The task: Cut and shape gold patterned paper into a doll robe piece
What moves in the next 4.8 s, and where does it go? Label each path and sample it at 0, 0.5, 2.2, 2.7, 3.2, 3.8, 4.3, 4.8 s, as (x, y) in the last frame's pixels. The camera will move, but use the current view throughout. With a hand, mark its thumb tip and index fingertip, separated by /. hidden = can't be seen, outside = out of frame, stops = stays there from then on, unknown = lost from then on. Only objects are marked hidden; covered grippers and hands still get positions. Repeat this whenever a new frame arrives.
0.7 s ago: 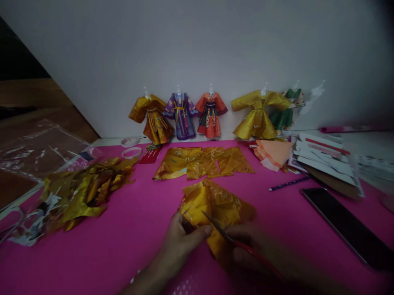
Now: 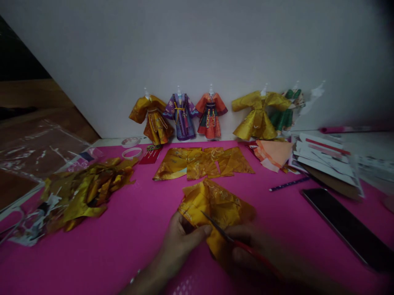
right hand: (227, 260)/(229, 270) (226, 258)/(229, 269) (225, 258)/(226, 267) (224, 256)/(223, 265) (223, 260)/(222, 267) (222, 256)/(224, 265) (222, 256)/(217, 264) (221, 261)/(223, 258)

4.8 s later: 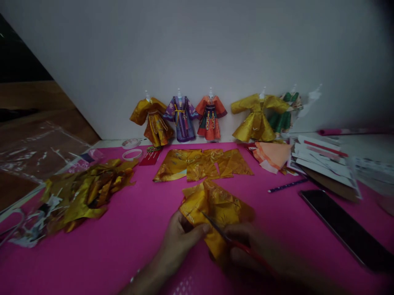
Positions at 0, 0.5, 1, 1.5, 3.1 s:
left hand: (213, 224)/(207, 211) (201, 214)/(205, 204) (210, 221)/(207, 208) (211, 220)/(202, 200) (213, 224)/(205, 204)
right hand: (220, 262)/(223, 259) (222, 259)/(220, 262) (221, 258)/(221, 266) (219, 248)/(216, 264) (221, 252)/(210, 256)

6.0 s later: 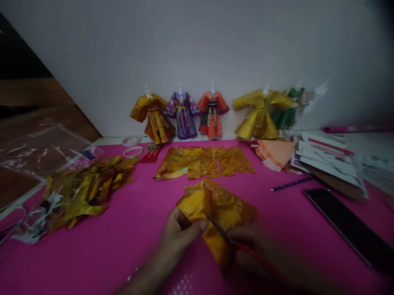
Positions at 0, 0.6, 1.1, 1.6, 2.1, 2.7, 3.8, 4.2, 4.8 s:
left hand: (212, 220)/(206, 205) (213, 220)/(207, 201) (212, 218)/(206, 199) (208, 215)/(206, 198) (201, 208)/(203, 195) (205, 212)/(204, 197) (208, 218)/(205, 200) (213, 219)/(208, 200) (214, 220)/(209, 201)
right hand: (225, 255)/(220, 271) (222, 253)/(222, 278) (226, 261)/(223, 269) (224, 258)/(224, 269) (224, 253)/(222, 261) (223, 260)/(219, 262) (223, 245)/(218, 262) (222, 258)/(220, 266) (221, 249)/(216, 258)

